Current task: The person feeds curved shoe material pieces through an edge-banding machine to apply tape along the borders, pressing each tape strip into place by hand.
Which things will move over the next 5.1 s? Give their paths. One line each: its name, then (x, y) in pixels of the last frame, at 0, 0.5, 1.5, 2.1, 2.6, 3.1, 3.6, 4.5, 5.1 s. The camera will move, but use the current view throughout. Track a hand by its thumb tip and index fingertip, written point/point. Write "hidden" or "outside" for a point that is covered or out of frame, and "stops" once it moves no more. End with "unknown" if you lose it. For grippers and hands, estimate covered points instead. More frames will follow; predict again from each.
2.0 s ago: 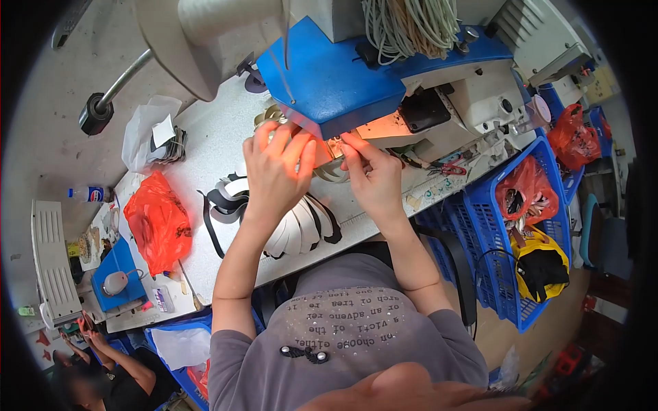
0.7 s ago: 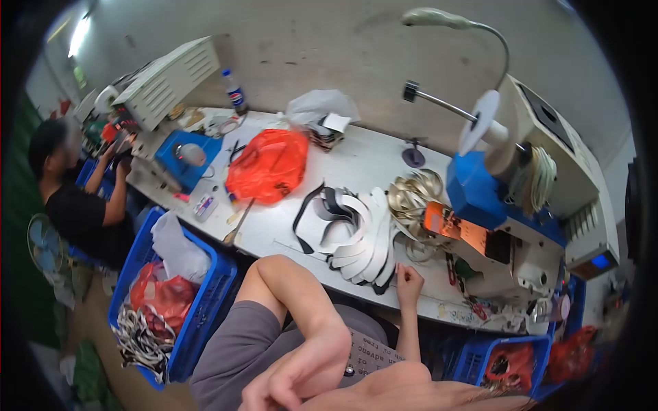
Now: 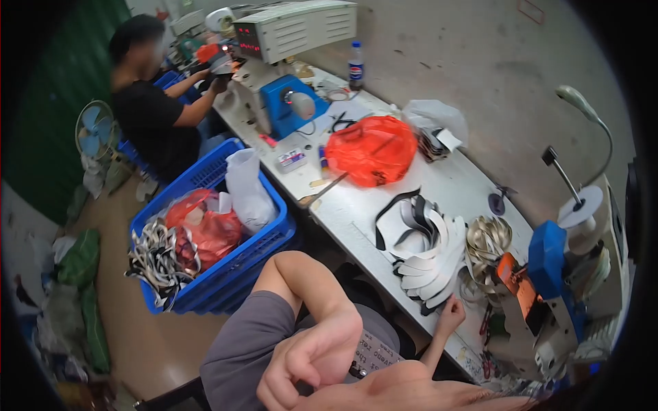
right hand: (453, 294)/(447, 308) (454, 293)/(447, 307) (454, 294)/(447, 307) (454, 294)/(447, 305) (454, 295)/(448, 303) (453, 296)/(447, 300) (454, 297)/(446, 302) (458, 308)/(446, 307) (451, 299)/(445, 305)

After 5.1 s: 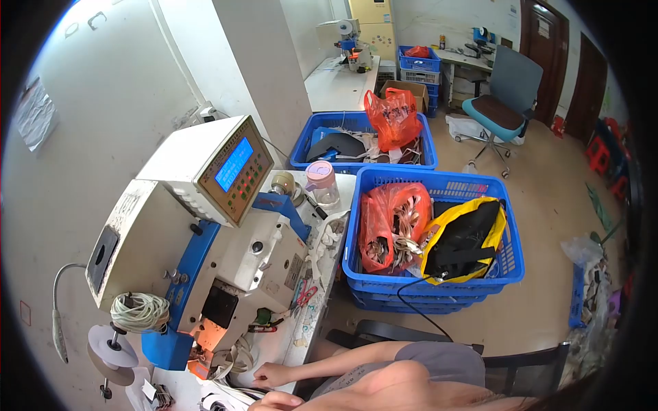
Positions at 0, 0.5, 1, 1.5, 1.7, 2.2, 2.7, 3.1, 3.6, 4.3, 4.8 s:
left hand: outside outside outside outside outside outside/(311, 410) (307, 410)/(296, 406) (285, 408)/(280, 405) (285, 410)/(282, 409) outside outside
right hand: (254, 386)/(264, 383) (250, 381)/(261, 381) outside outside outside outside (269, 361)/(267, 362) (269, 353)/(269, 352) stops

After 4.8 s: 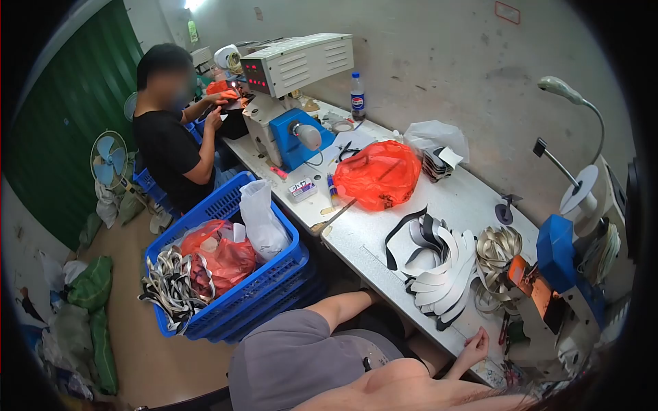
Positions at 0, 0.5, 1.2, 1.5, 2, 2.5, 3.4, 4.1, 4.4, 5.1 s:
curved white shoe strip: hidden hidden hidden hidden hidden (457, 283) (521, 301) (507, 302) (508, 297) (516, 289)
left hand: (390, 308)/(387, 301) (379, 314)/(377, 307) (467, 280)/(470, 265) (464, 281)/(469, 266) (455, 270)/(457, 260) (460, 268)/(456, 259) (493, 312)/(507, 298) (498, 291)/(520, 282) (501, 286)/(522, 277) (511, 288)/(519, 278)
right hand: (481, 331)/(479, 328) (478, 331)/(477, 328) (479, 316)/(486, 306) (484, 283)/(491, 270) (481, 279)/(487, 277) (465, 289)/(472, 282) (519, 296)/(526, 287) (522, 290)/(525, 284) (523, 288)/(527, 281) (517, 291)/(525, 284)

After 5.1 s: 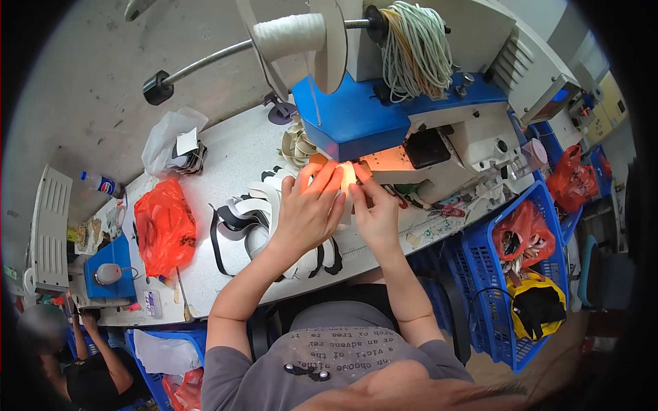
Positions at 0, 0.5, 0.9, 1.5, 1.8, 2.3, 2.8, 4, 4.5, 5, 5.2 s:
curved white shoe strip: (347, 187) (351, 175) (352, 172) (349, 175) (346, 171) (288, 156) hidden hidden hidden hidden hidden
curved white shoe strip: hidden hidden hidden hidden hidden hidden (297, 225) (350, 207) (349, 201) (347, 191) (348, 182)
left hand: (339, 196)/(337, 176) (341, 192)/(339, 174) (341, 191)/(340, 173) (340, 191)/(337, 173) (336, 189)/(337, 171) (283, 162)/(278, 156) (287, 215)/(283, 209) (334, 203)/(341, 178) (336, 199)/(336, 175) stops
right hand: (351, 186)/(353, 168) (361, 177)/(357, 167) (362, 171)/(357, 165) (359, 175)/(355, 164) (357, 176)/(353, 164) (356, 192)/(354, 183) (323, 217)/(320, 214) (355, 179)/(352, 167) stops

